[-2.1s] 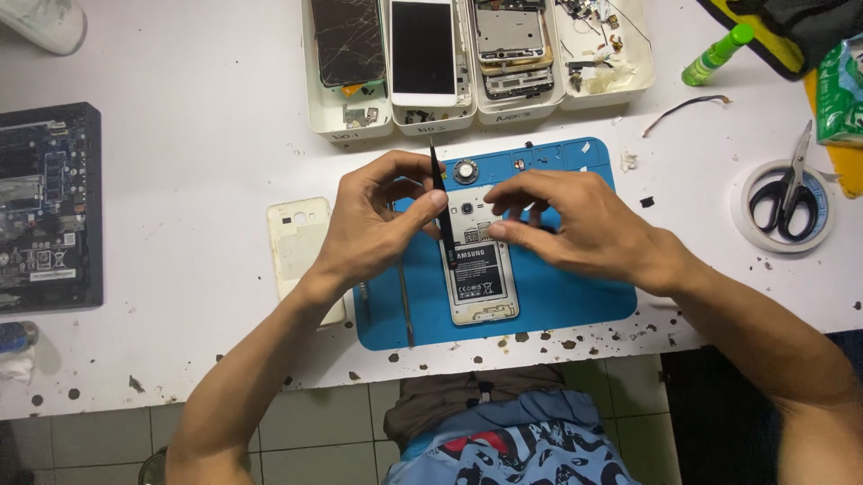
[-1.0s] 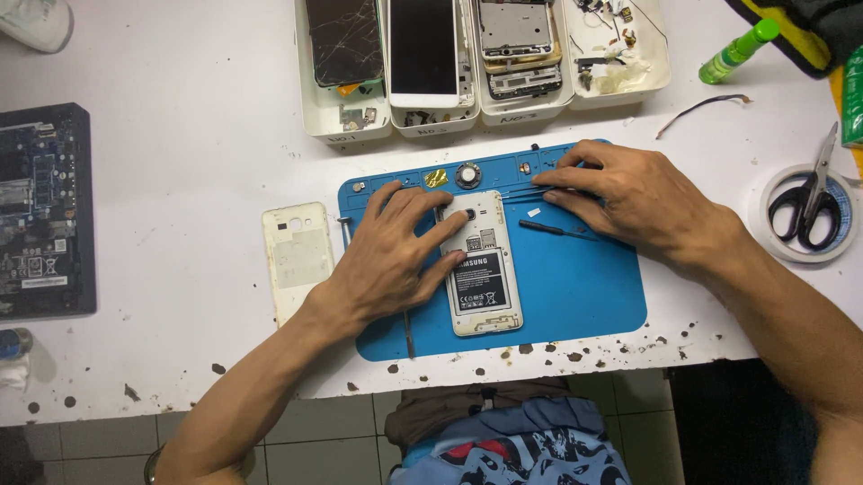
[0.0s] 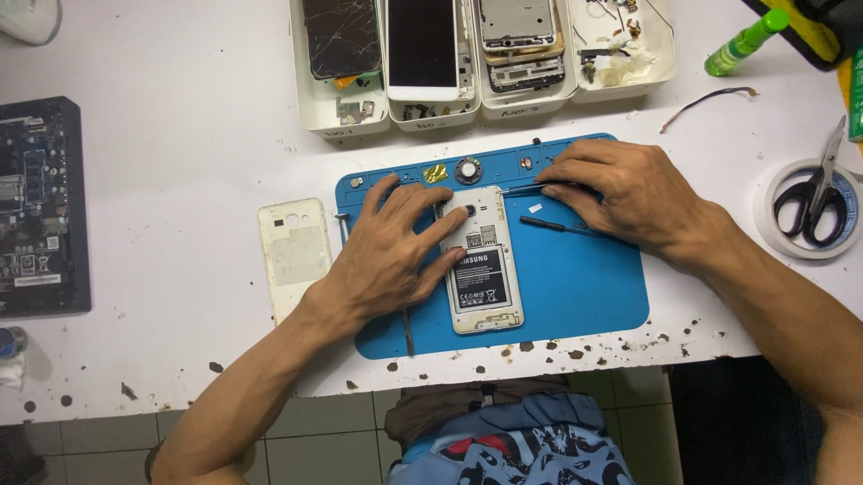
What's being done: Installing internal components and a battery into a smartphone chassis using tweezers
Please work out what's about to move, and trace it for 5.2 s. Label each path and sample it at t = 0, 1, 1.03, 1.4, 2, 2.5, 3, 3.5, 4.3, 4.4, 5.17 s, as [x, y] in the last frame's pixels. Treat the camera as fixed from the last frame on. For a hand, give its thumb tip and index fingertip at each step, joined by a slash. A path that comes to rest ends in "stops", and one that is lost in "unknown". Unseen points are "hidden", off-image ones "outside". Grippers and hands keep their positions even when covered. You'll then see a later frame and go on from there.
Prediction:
black tweezers: [553, 186] [559, 180] [559, 178] [504, 171] [393, 181] [393, 185] [459, 168] [493, 254] [423, 277] stops
small black screwdriver: [556, 226] [556, 226] [556, 226] [556, 226] [556, 226] [556, 226] [556, 226] [556, 226] [556, 226] [556, 226] [538, 231]
left hand: [465, 256]/[463, 213] [392, 188]/[385, 156] [371, 180]/[365, 150] [276, 153]/[278, 139] [261, 146]/[268, 139] [260, 145]/[267, 140] [257, 151]/[262, 142] [302, 167]/[306, 161] [314, 169]/[317, 162] [313, 167]/[319, 161] [444, 217]/[449, 182]
right hand: [545, 193]/[537, 175] [549, 189]/[543, 174] [548, 189]/[542, 173] [495, 182]/[490, 165] [397, 177]/[398, 177] [394, 180]/[394, 178] [447, 178]/[444, 164] [485, 246]/[485, 215] [420, 258]/[418, 250] [416, 264]/[409, 243] [551, 227]/[541, 213]

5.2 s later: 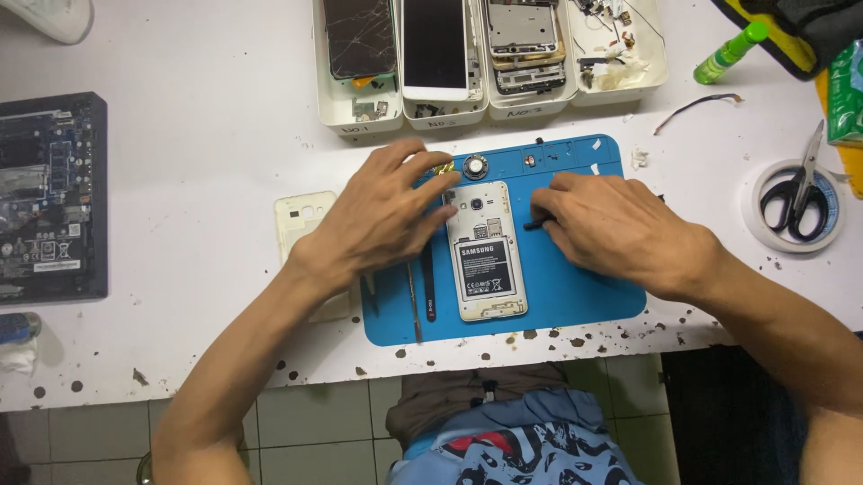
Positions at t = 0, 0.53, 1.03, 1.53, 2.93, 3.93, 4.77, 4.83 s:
small black screwdriver: [539, 224] [519, 147] [514, 162] [523, 162] [516, 170] stops
left hand: [451, 209]/[456, 177] [473, 220]/[475, 180] [473, 219]/[473, 181] [471, 215]/[474, 180] [470, 213]/[473, 182] [469, 214]/[472, 181] [440, 200]/[474, 180] [438, 200]/[473, 180]
right hand: [552, 219]/[542, 207] [525, 149]/[527, 133] [527, 160]/[524, 158] [540, 166]/[535, 164] [521, 172]/[517, 168] [521, 172]/[520, 169] [531, 168]/[530, 164] [526, 169]/[525, 165]

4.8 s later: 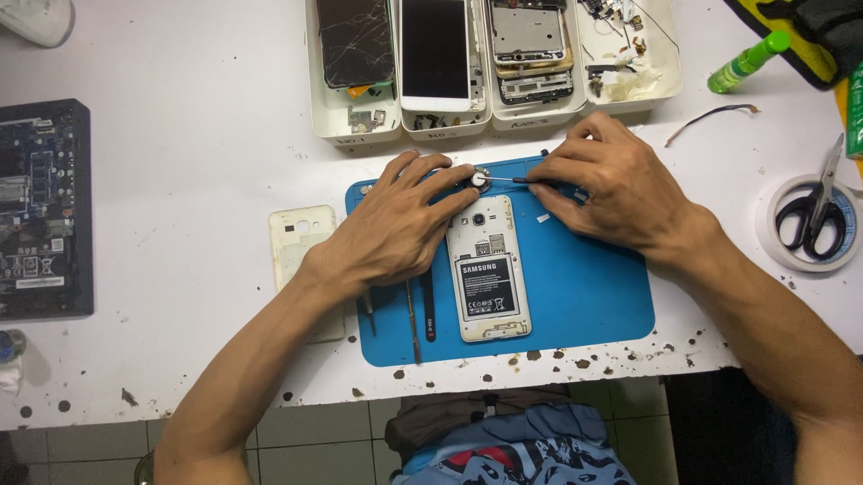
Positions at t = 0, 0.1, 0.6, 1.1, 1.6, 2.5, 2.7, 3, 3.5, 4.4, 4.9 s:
small black screwdriver: [523, 179] [520, 181] [523, 180] [505, 182] [519, 185] [522, 179] [524, 179] [505, 182] [523, 179] [505, 181] [521, 178]
right hand: [537, 182]/[536, 178] [532, 183]/[531, 178] [540, 181]/[535, 178] [515, 179]/[512, 177] [529, 188]/[526, 184] [535, 179]/[535, 175] [535, 181]/[534, 174] [519, 183]/[516, 182] [540, 180]/[538, 177] [516, 178]/[515, 177] [532, 180]/[531, 174]

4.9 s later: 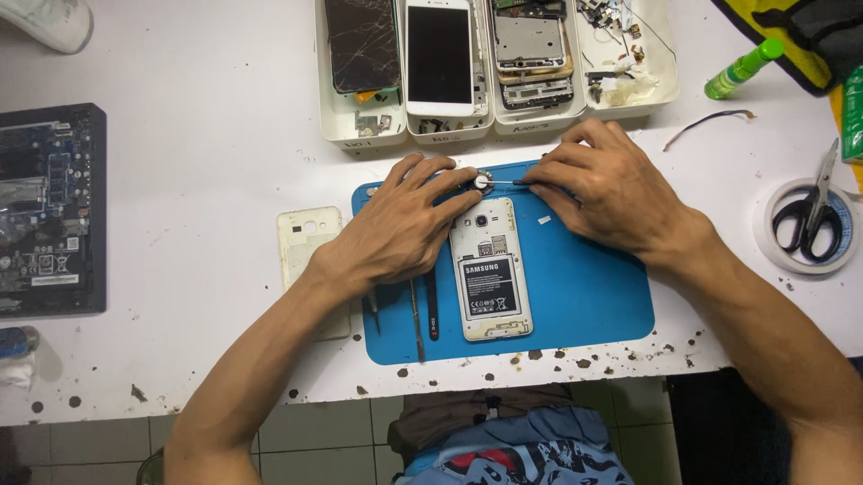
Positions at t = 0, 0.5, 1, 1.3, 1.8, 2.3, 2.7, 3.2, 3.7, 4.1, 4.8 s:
small black screwdriver: [523, 182] [552, 176] [536, 205] [537, 202] [536, 202] [550, 195] [536, 196] [472, 196] [467, 193] [467, 193] [450, 205]
left hand: [444, 216]/[480, 196] [449, 216]/[480, 198] [449, 209]/[472, 188] [414, 197]/[411, 197] [405, 210]/[399, 214] [408, 216]/[412, 216] [413, 221]/[419, 215] [418, 248]/[452, 234] stops
right hand: [534, 183]/[532, 177] [559, 169]/[558, 174] [522, 211]/[520, 211] [519, 206]/[519, 212] [520, 205]/[517, 210] [534, 196]/[523, 193] [535, 181]/[527, 182] [470, 179]/[465, 178] [461, 185]/[457, 190] [459, 186]/[453, 190] [449, 205]/[435, 195]

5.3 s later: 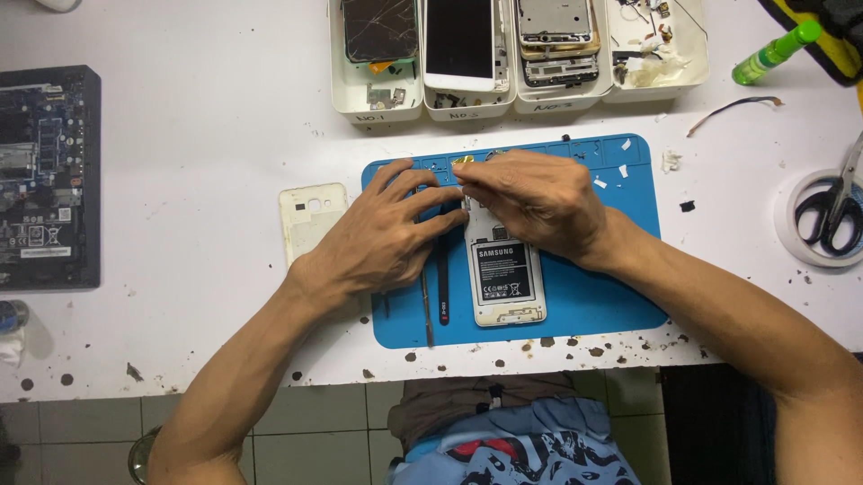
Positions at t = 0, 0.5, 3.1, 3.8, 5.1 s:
left hand: [430, 231]/[466, 218] [428, 230]/[466, 217] outside [459, 174]/[486, 154] [438, 195]/[456, 192]
right hand: [470, 183]/[451, 173] [471, 185]/[459, 168] [466, 195]/[471, 178] [474, 183]/[493, 143] [468, 190]/[470, 176]

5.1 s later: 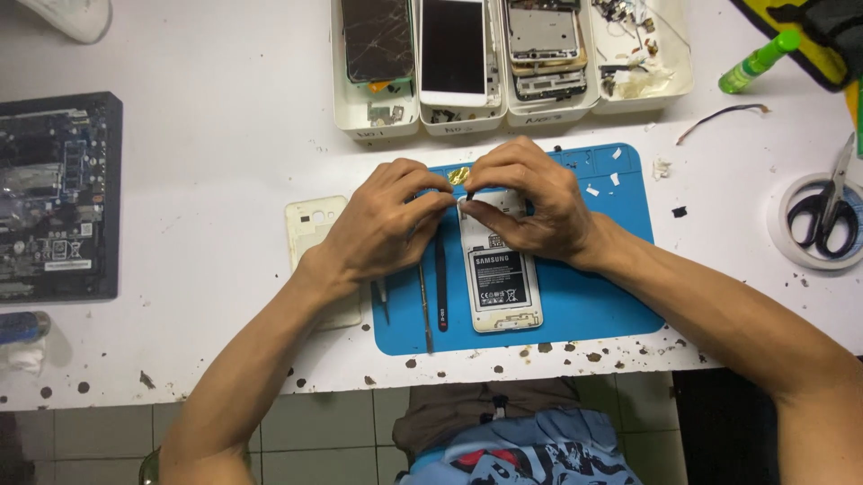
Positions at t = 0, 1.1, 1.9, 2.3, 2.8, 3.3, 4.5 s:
left hand: [435, 206]/[452, 203] [434, 220]/[455, 219] stops

